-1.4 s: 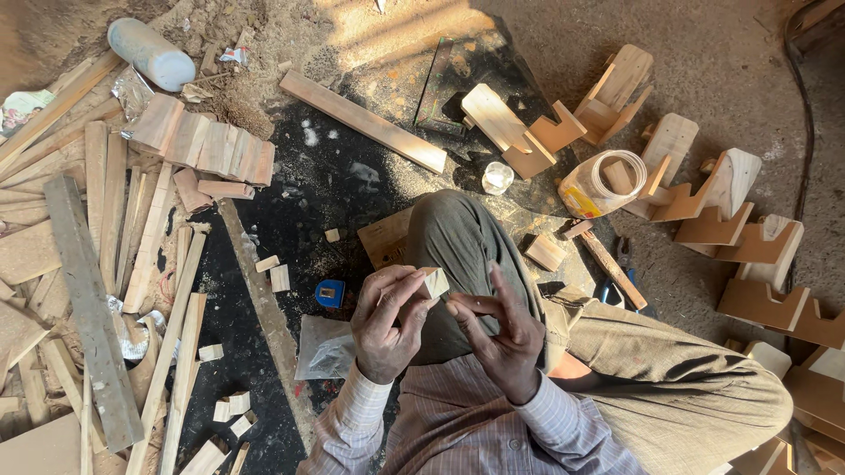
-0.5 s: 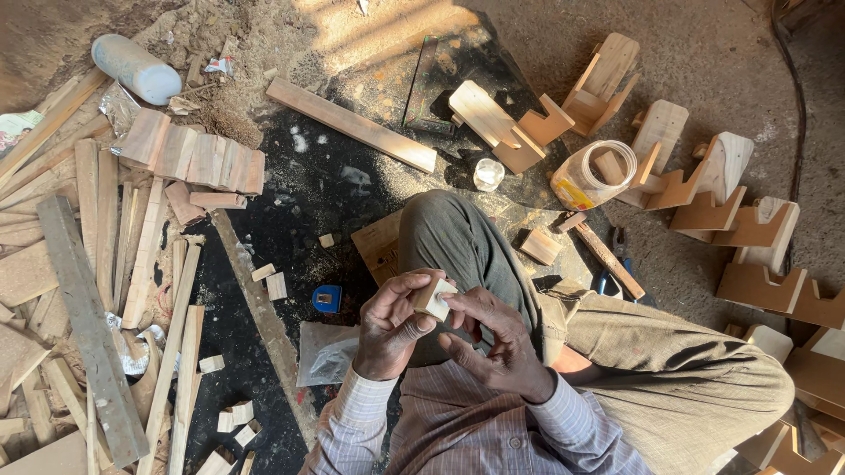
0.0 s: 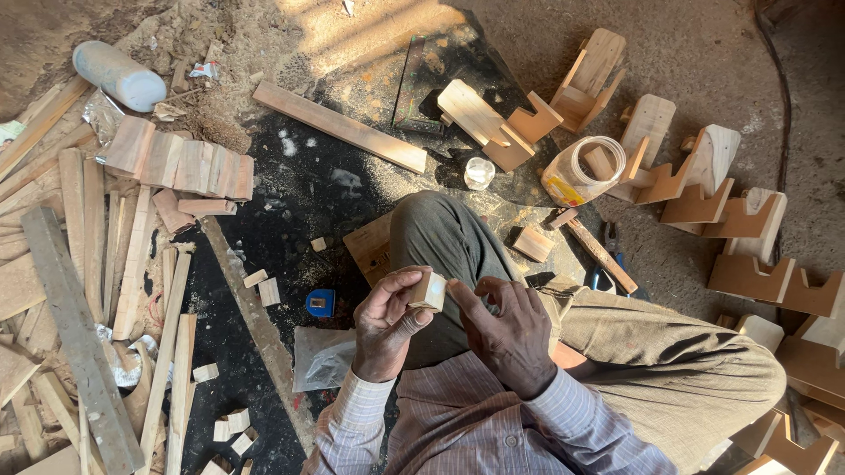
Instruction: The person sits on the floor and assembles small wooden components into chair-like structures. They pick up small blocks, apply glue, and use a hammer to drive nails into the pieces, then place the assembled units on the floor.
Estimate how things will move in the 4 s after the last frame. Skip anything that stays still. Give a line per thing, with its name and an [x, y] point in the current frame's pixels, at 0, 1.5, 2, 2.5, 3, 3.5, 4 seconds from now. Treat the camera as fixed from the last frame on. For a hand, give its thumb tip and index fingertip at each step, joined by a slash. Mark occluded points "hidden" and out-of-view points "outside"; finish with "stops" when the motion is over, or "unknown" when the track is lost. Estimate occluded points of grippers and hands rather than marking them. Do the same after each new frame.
small wooden cube: [426, 290] [355, 267] [354, 262] [367, 257] [435, 245] [454, 267] [458, 271]
left hand: [425, 315]/[416, 277] [353, 286]/[342, 258] [353, 278]/[345, 253] [366, 274]/[356, 246] [431, 270]/[423, 231] [448, 295]/[443, 251] [453, 298]/[450, 256]
right hand: [468, 305]/[454, 281] [461, 186]/[469, 166] [461, 189]/[481, 166] [478, 189]/[485, 176] [466, 279]/[459, 239] [465, 310]/[463, 256] [467, 319]/[472, 260]

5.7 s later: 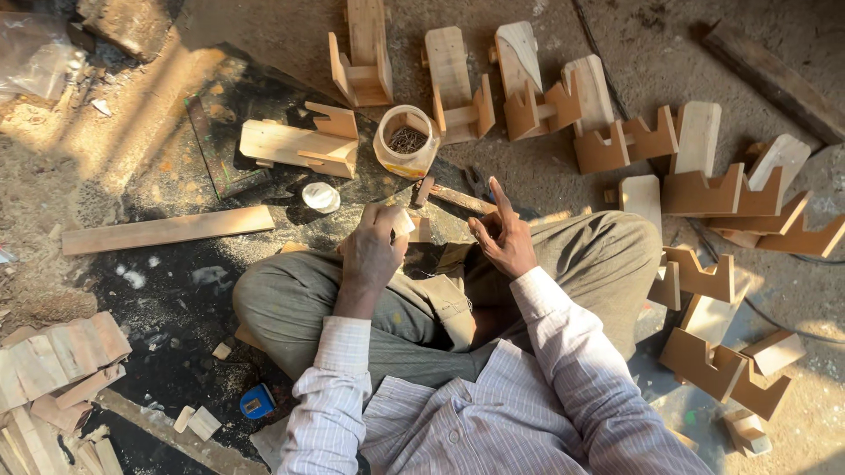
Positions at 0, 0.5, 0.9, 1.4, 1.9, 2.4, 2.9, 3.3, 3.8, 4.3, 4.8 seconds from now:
left hand: [397, 231]/[396, 207] [401, 234]/[410, 218] [403, 234]/[411, 218] [407, 231]/[411, 216] [406, 230]/[410, 215] [407, 247]/[406, 216] [394, 219]/[393, 215] [398, 243]/[384, 211] [411, 236]/[398, 217] stops

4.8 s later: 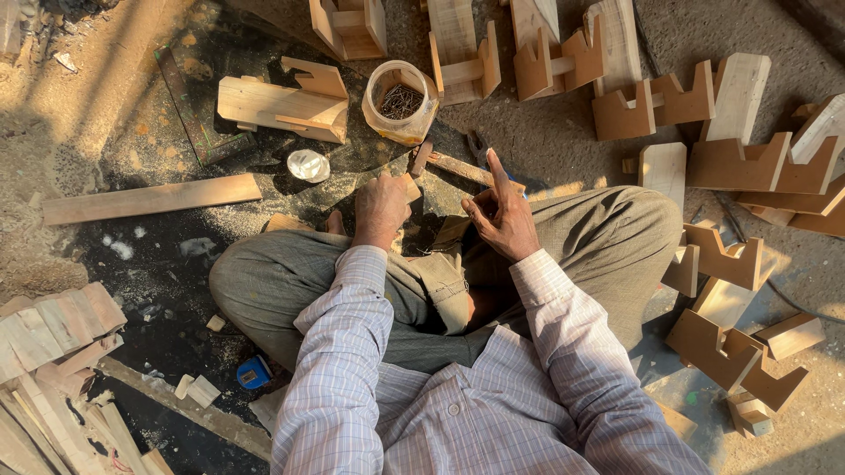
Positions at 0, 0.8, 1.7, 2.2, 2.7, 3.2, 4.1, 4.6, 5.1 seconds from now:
small wooden cube: hidden hidden hidden [443, 213] [458, 239] [455, 279] [452, 281] [470, 261] [535, 243]
rectangular wooden block: [411, 189] [410, 189] [410, 194] [437, 200] [447, 222] [442, 268] [438, 270] [456, 246] [520, 227]
left hand: [404, 203]/[398, 191] [403, 201]/[395, 191] [395, 214]/[390, 200] [419, 229]/[410, 197] [448, 284]/[428, 220] [459, 311]/[444, 264] [455, 308]/[440, 265] [461, 289]/[443, 229] [515, 262]/[517, 207]
right hand: [464, 203]/[496, 150] [462, 205]/[495, 150] [469, 202]/[502, 152] [471, 199]/[481, 156] [490, 232]/[507, 176] [489, 267]/[511, 197] [485, 272]/[511, 203] [501, 253]/[523, 193] [571, 245]/[592, 195]

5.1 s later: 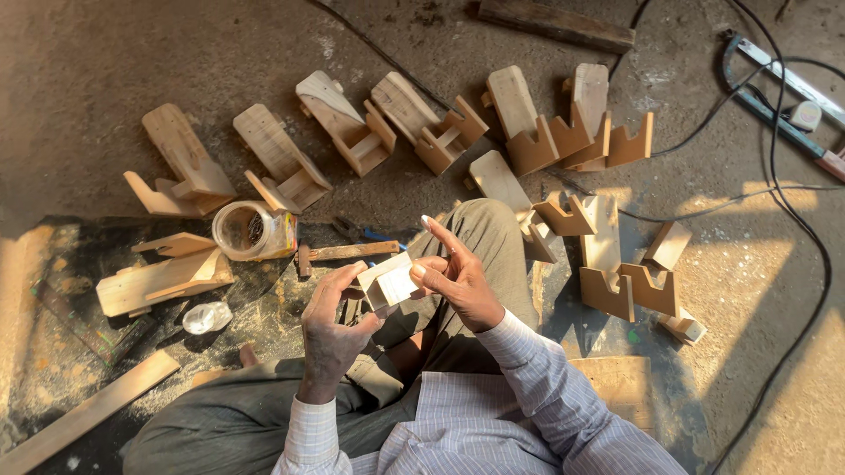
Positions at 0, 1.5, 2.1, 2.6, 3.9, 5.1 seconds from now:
small wooden cube: [396, 284] [517, 157] [509, 101] [519, 126] [527, 122] [526, 121]
rectangular wooden block: [380, 277] [508, 146] [500, 93] [510, 119] [520, 117] [520, 115]
left hand: [387, 307]/[361, 265] [493, 139]/[489, 132] [492, 85]/[489, 81] [508, 105]/[505, 103] [514, 119]/[532, 106] [512, 117]/[531, 103]
right hand: [420, 271]/[428, 222] [561, 236]/[577, 202] [566, 266]/[578, 240] [560, 261]/[569, 241] stops

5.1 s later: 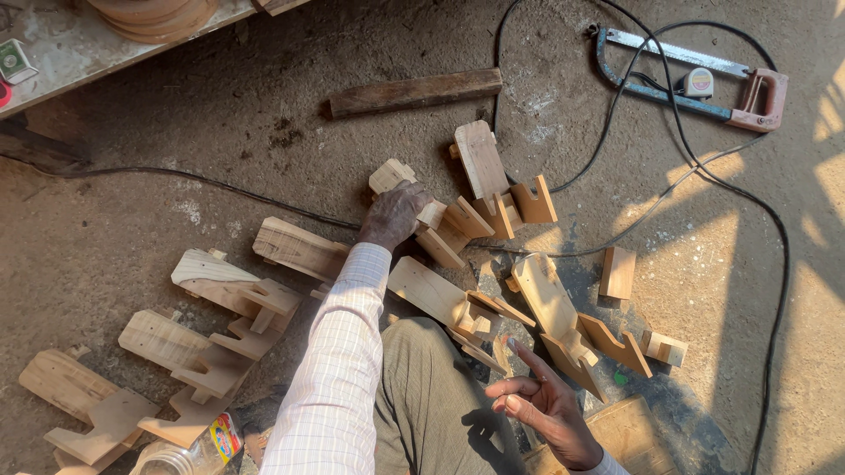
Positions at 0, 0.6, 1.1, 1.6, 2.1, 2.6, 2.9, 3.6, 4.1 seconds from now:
left hand: [415, 218]/[428, 197] [408, 226]/[422, 188] [390, 214]/[392, 182] [310, 390]/[303, 378] [308, 439]/[295, 420] [316, 407]/[295, 388] [348, 334]/[316, 303] [352, 322]/[322, 296] [355, 310]/[323, 283]
right hand: [511, 396]/[515, 347] [509, 394]/[513, 344] [503, 393]/[512, 344] [506, 403]/[515, 348] [528, 411]/[551, 363] [410, 340]/[432, 293] [388, 310]/[419, 271] [325, 277]/[348, 282] [345, 276]/[349, 280]

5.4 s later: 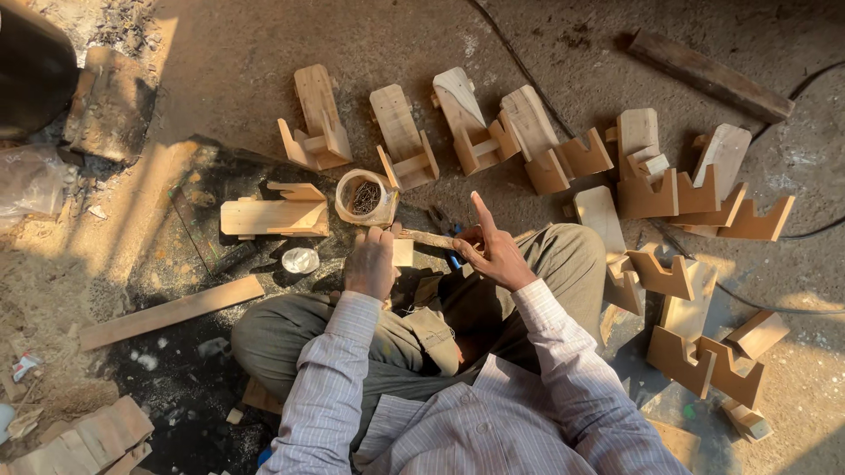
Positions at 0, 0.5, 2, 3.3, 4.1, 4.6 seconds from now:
left hand: [394, 261]/[391, 237] [388, 258]/[389, 233] outside outside outside outside
right hand: [457, 245]/[478, 193] [446, 252]/[441, 202] [443, 239]/[457, 196] [339, 393]/[315, 340] outside/[241, 432] outside/[251, 409]

